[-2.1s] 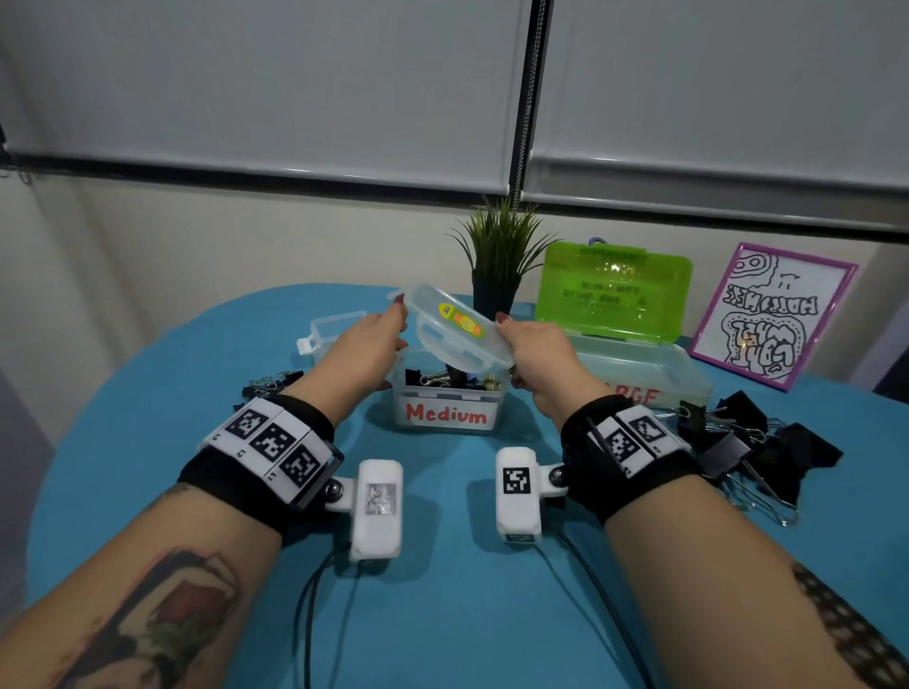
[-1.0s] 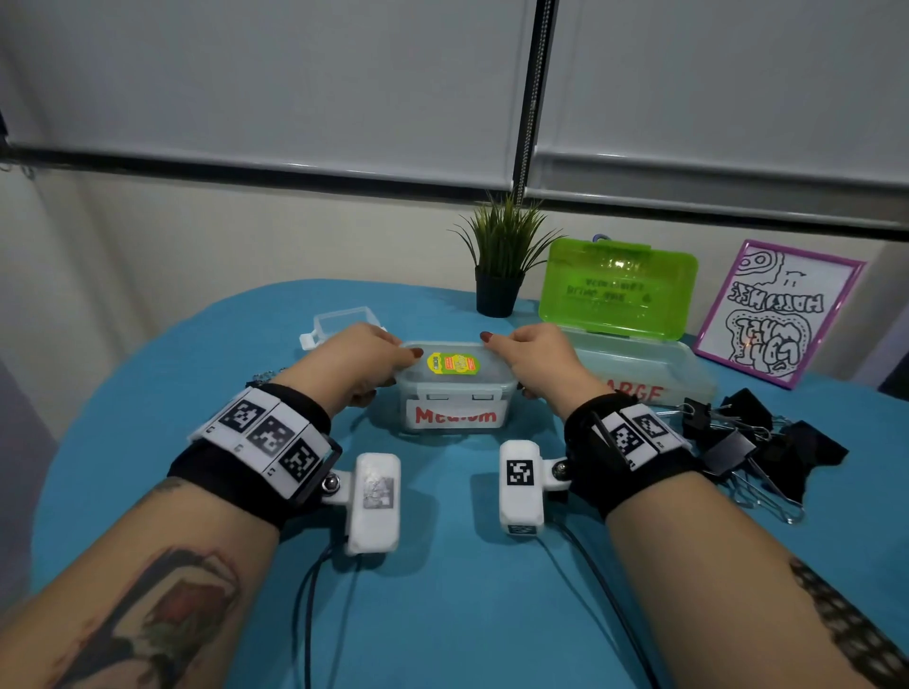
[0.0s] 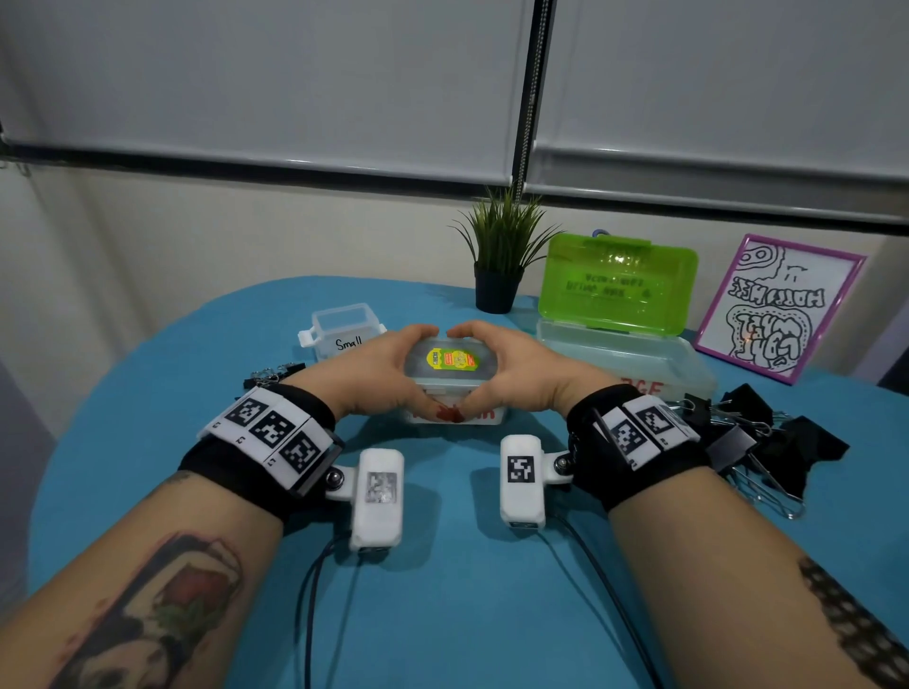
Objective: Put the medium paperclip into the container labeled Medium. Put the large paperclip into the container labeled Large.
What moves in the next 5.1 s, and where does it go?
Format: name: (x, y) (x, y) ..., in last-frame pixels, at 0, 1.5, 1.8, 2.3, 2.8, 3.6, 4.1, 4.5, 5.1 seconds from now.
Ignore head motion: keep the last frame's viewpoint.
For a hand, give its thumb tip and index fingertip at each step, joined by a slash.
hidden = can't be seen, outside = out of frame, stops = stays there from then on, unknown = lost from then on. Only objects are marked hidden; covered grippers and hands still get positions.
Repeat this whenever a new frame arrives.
clear lid with yellow sticker: (452, 361) (451, 333) (455, 332) (473, 331) stops
clear container labeled Medium: (453, 401) (452, 365) (456, 363) (476, 355) stops
clear container labeled Small: (344, 334) (343, 331) (344, 331) (398, 336) (392, 384) (401, 389) (405, 391) (403, 395) (389, 402)
bunch of small black binder clips: (273, 375) (273, 375) (273, 375) (273, 375) (273, 375) (343, 381) (336, 394) (328, 398) (328, 417)
left hand: (443, 417)/(436, 333) (341, 355)/(365, 347) (346, 361)/(354, 356) (385, 328)/(408, 325) (376, 347)/(319, 332) (366, 392)/(312, 370) (340, 375)/(314, 378) (338, 339)/(322, 370) (392, 327)/(404, 344)
right hand: (456, 412)/(449, 336) (443, 361)/(437, 342) (451, 359)/(432, 335) (425, 333)/(446, 267) (401, 395)/(404, 387) (410, 402)/(403, 390) (410, 403)/(405, 391) (404, 402)/(398, 395) (397, 411)/(406, 395)

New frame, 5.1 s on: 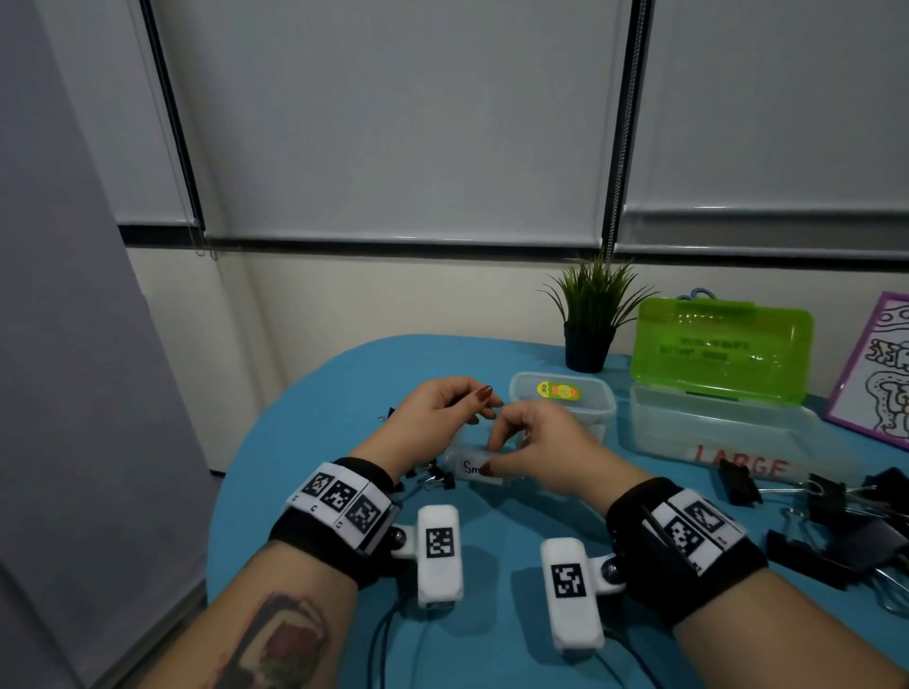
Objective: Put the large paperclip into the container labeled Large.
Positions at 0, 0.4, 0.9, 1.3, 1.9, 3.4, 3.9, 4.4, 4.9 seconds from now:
clear container labeled Small: (481, 459) (482, 456) (482, 453) (482, 453) (501, 455) (496, 455) (490, 456) (495, 453) (496, 451)
bunch of small black binder clips: (426, 472) (426, 472) (426, 457) (428, 461) (437, 464) (442, 470) (439, 475) (439, 471) (446, 464)
left hand: (485, 389)/(496, 404) (459, 395)/(462, 392) (440, 419)/(425, 406) (464, 433)/(457, 412) (473, 443)/(480, 426) (443, 435)/(457, 434) (482, 424)/(492, 411) (443, 488)/(418, 434) (434, 470)/(424, 447)
right hand: (488, 467)/(496, 453) (489, 469)/(503, 453) (490, 467)/(500, 452) (487, 466)/(499, 452) (507, 469)/(504, 457) (500, 471)/(499, 459) (490, 460)/(502, 432) stops

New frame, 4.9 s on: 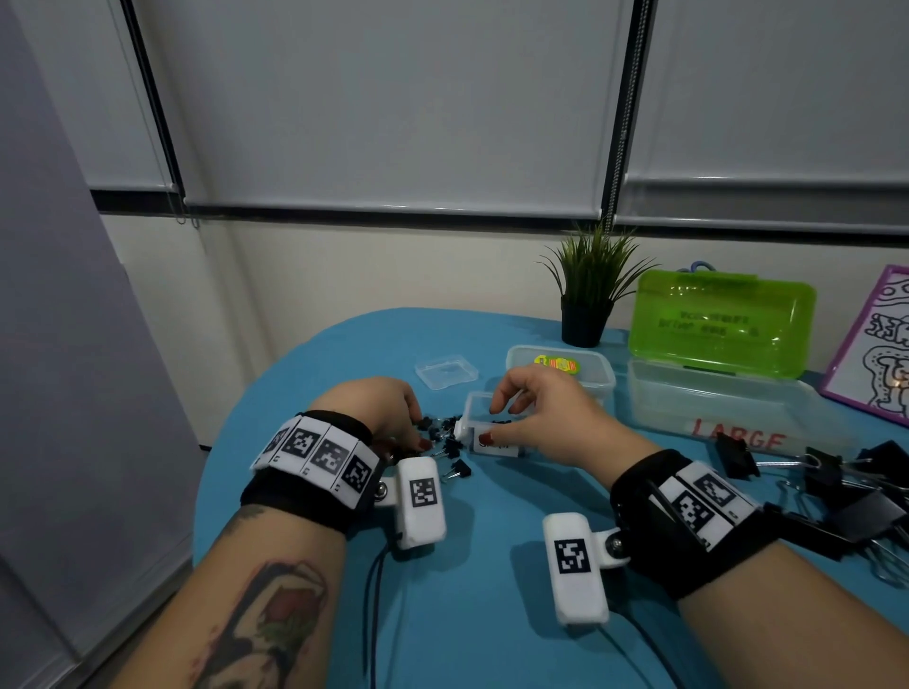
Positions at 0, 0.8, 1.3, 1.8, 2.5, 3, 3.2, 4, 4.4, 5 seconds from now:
left hand: (428, 444)/(418, 420) (438, 453)/(419, 416) (432, 433)/(418, 423) (428, 427)/(425, 414) (443, 389)/(476, 365) (465, 429)/(477, 418) (448, 431)/(467, 419) (458, 421)/(427, 411) (449, 435)/(432, 421) (478, 366)/(456, 354)
right hand: (481, 435)/(498, 413) (483, 438)/(497, 417) (485, 439)/(497, 420) (485, 440)/(496, 420) (492, 436)/(508, 417) (492, 439)/(515, 423) stops

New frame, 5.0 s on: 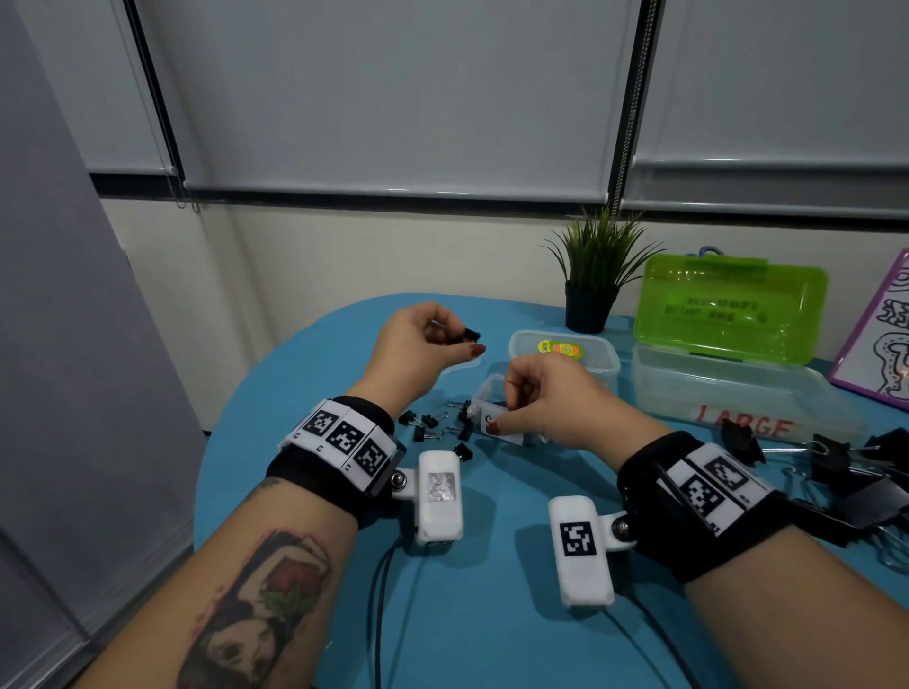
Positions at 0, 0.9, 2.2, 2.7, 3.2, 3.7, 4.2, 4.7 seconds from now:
bunch of small black binder clips: (438, 423) (439, 434) (444, 425) (436, 438) (447, 444) (458, 429) stops
left hand: (481, 350)/(459, 337) (471, 431)/(469, 409) (462, 404)/(449, 403) (486, 356)/(478, 356) (447, 443)/(400, 412) (452, 428)/(439, 409) (456, 424)/(442, 403) (503, 373)/(497, 363)

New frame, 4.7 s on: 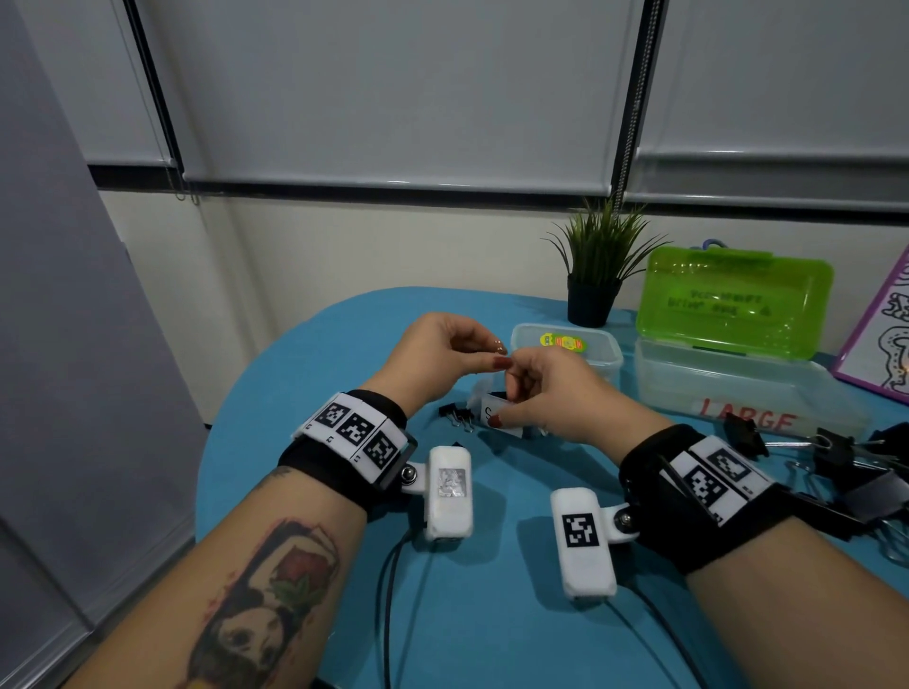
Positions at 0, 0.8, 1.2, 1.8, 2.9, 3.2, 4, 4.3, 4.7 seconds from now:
clear container labeled Small: (503, 403) (502, 403) (501, 402) (502, 401) (497, 400) (492, 400) stops
small clear lid: (451, 349) (451, 349) (451, 349) (451, 349) (451, 349) (451, 349) (444, 367) (446, 299) (483, 357)
bunch of small black binder clips: (457, 416) (463, 411) (465, 409) (499, 397) (492, 394) stops
small black binder clip: (461, 452) (461, 452) (461, 452) (461, 452) (448, 432) (449, 342) hidden hidden hidden
left hand: (505, 366)/(498, 356) (475, 436)/(463, 403) (473, 429)/(459, 404) (462, 338)/(443, 334) (457, 434)/(447, 420) (453, 338)/(452, 330) (435, 390)/(440, 384) (434, 302)/(432, 312) (462, 320)/(472, 331)
right hand: (492, 421)/(513, 397) (492, 421)/(512, 399) (492, 424)/(513, 399) (493, 415)/(515, 394) (500, 414)/(509, 401) (497, 413)/(503, 400) (498, 409)/(504, 387) (498, 410)/(503, 384) (492, 338)/(522, 312)

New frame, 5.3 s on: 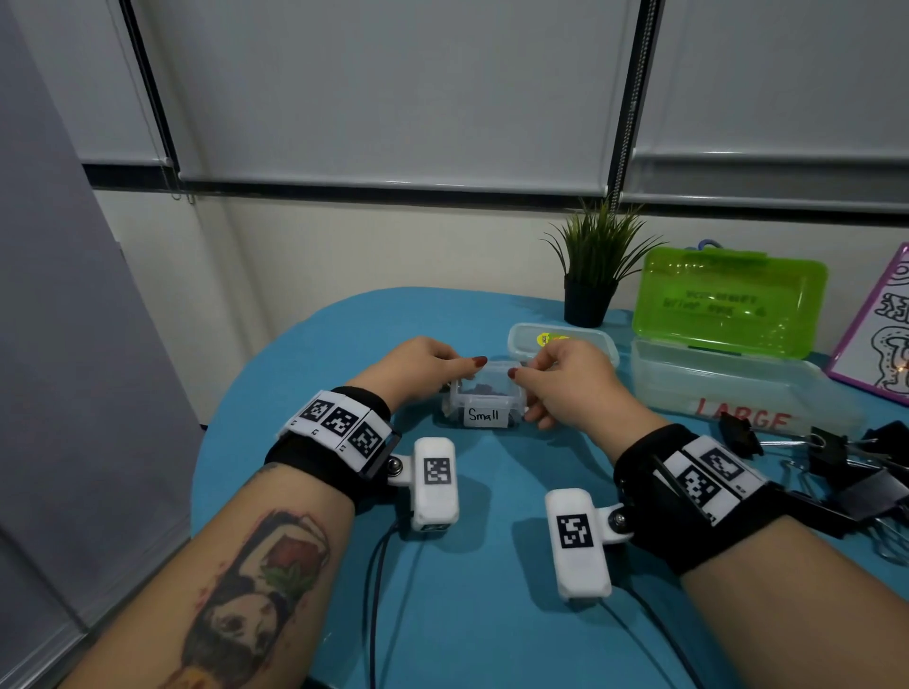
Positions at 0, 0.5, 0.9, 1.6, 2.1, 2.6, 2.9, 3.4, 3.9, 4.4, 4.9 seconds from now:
clear container labeled Small: (484, 405) (482, 410) (481, 410) (482, 416) (486, 415) (447, 380) (454, 371) (435, 365) stops
small clear lid: (484, 375) (482, 383) (481, 384) (484, 394) (485, 391) (450, 357) (455, 348) (450, 347) stops
large black binder clip: (818, 514) (818, 514) (818, 514) (818, 514) (818, 514) (818, 514) (818, 514) (818, 514) (818, 514) (826, 506) (803, 469)
bunch of large black binder clips: (859, 477) (859, 477) (859, 477) (859, 477) (859, 477) (859, 477) (859, 477) (859, 477) (859, 477) (901, 466) (870, 450)
left hand: (483, 357)/(467, 377) (476, 356)/(440, 385) (485, 365)/(428, 401) (488, 371)/(430, 395) (485, 368)/(433, 389) (457, 377)/(462, 349) (445, 363)/(467, 336) (527, 341)/(530, 309) (759, 446)/(735, 393) (809, 518)/(805, 470) (780, 474)/(775, 460)
right hand: (512, 369)/(528, 377) (506, 372)/(522, 395) (505, 374)/(517, 402) (491, 383)/(533, 415) (494, 377)/(528, 401) (547, 353)/(547, 323) (555, 373)/(542, 334) (563, 337)/(566, 314) (891, 430)/outside (847, 536)/(878, 483) (881, 496)/(871, 459)

